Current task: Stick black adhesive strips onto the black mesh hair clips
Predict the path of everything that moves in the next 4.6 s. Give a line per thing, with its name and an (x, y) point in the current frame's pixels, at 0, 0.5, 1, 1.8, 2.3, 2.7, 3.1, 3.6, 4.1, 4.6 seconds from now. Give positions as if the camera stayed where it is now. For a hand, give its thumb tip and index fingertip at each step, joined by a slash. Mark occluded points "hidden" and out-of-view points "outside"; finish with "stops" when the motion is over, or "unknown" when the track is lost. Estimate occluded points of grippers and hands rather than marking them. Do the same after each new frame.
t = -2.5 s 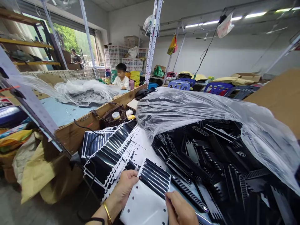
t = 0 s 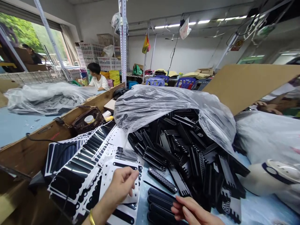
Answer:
black adhesive strip: hidden hidden (162, 177) (161, 180) (161, 180) (161, 181) (161, 182) stops
left hand: (137, 168)/(133, 180) (154, 173)/(150, 179) (156, 175)/(153, 180) (150, 181)/(154, 180) (150, 180)/(154, 180) (150, 180)/(153, 180) (150, 181)/(153, 180) (148, 176)/(153, 179) (150, 177)/(152, 179) (153, 177)/(151, 178)

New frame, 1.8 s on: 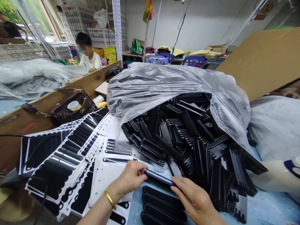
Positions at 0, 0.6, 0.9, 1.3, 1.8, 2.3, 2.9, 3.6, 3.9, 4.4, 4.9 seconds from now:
left hand: (146, 178)/(150, 176) (146, 177)/(150, 177) (146, 176)/(150, 176) (146, 177)/(150, 175) (144, 171)/(150, 174) (147, 172)/(148, 174) (150, 173)/(147, 173) (148, 172)/(146, 177) stops
right hand: (175, 185)/(168, 180) (176, 186)/(168, 181) (174, 185)/(167, 180) (174, 185)/(166, 181) (175, 185)/(167, 182) (174, 184)/(167, 182) (173, 184)/(166, 182) (170, 184)/(164, 182) (169, 185)/(163, 182) (169, 186)/(163, 185) (170, 187)/(164, 186)

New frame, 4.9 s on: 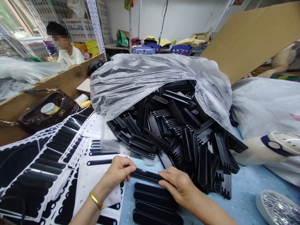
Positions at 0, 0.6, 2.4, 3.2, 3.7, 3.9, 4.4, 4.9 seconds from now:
black adhesive strip: (147, 174) (150, 175) (151, 176) (158, 178) (159, 177) (159, 178) (160, 177) (158, 176)
thin black pick tool: hidden hidden hidden hidden (170, 187) (168, 187) (164, 182) (164, 183)
left hand: (138, 167)/(134, 173) (137, 167)/(134, 173) (149, 181)/(151, 177) (154, 181)/(156, 183) (153, 181)/(155, 183) (153, 181)/(155, 183) stops
right hand: (160, 179)/(155, 178) (179, 181)/(171, 183) unknown

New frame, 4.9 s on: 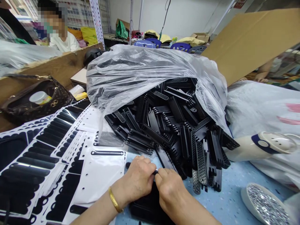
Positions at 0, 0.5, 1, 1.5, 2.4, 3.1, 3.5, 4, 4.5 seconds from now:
black mesh hair clip: (143, 169) (145, 170) (145, 170) (145, 172) (150, 173) stops
black adhesive strip: (156, 171) (157, 172) (156, 173) (151, 172) (152, 172) (149, 172) stops
thin black pick tool: (163, 178) (163, 179) (184, 189) (227, 213) (224, 207) stops
left hand: (151, 174)/(151, 178) (153, 177)/(153, 176) (156, 177)/(156, 176) (153, 174)/(156, 175) (144, 173)/(152, 172) (138, 170)/(141, 177) stops
right hand: (164, 184)/(156, 188) (165, 178)/(161, 186) (185, 195)/(180, 189) (227, 208)/(224, 203) (160, 171)/(162, 180) stops

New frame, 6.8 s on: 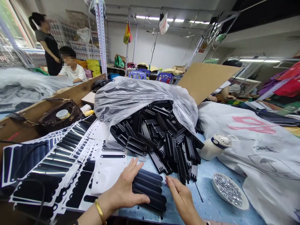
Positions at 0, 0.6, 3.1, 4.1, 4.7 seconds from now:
black mesh hair clip: (150, 175) (150, 174) (146, 177) (139, 158) (139, 158)
black mesh hair clip: (148, 180) (148, 180) (146, 183) (144, 168) (143, 165)
black mesh hair clip: (147, 186) (148, 186) (146, 187) (143, 173) (145, 170)
black mesh hair clip: (149, 194) (148, 194) (146, 191) (142, 178) (142, 178)
black mesh hair clip: (148, 203) (147, 202) (146, 198) (142, 194) (144, 192)
left hand: (147, 198)/(143, 163) (139, 199)/(138, 163) (134, 178)/(132, 178) (133, 166)/(128, 176) (123, 198)/(128, 193)
right hand: (167, 178)/(162, 177) (165, 177)/(159, 174) (158, 178)/(156, 185) (150, 174)/(150, 178) unknown

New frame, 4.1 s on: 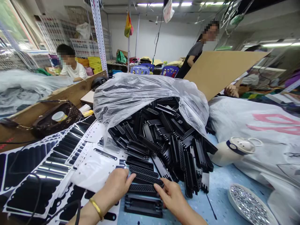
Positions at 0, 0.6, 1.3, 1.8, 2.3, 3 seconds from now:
black mesh hair clip: (140, 163) (140, 163) (140, 163) (140, 163) (141, 164) (147, 172)
black mesh hair clip: (143, 204) (145, 203) (140, 191) (143, 199) stops
left hand: (133, 173)/(127, 184) (121, 209)/(127, 203) (132, 195)/(132, 168) (135, 199)/(133, 171) (126, 164)/(133, 164) (134, 172)/(137, 163)

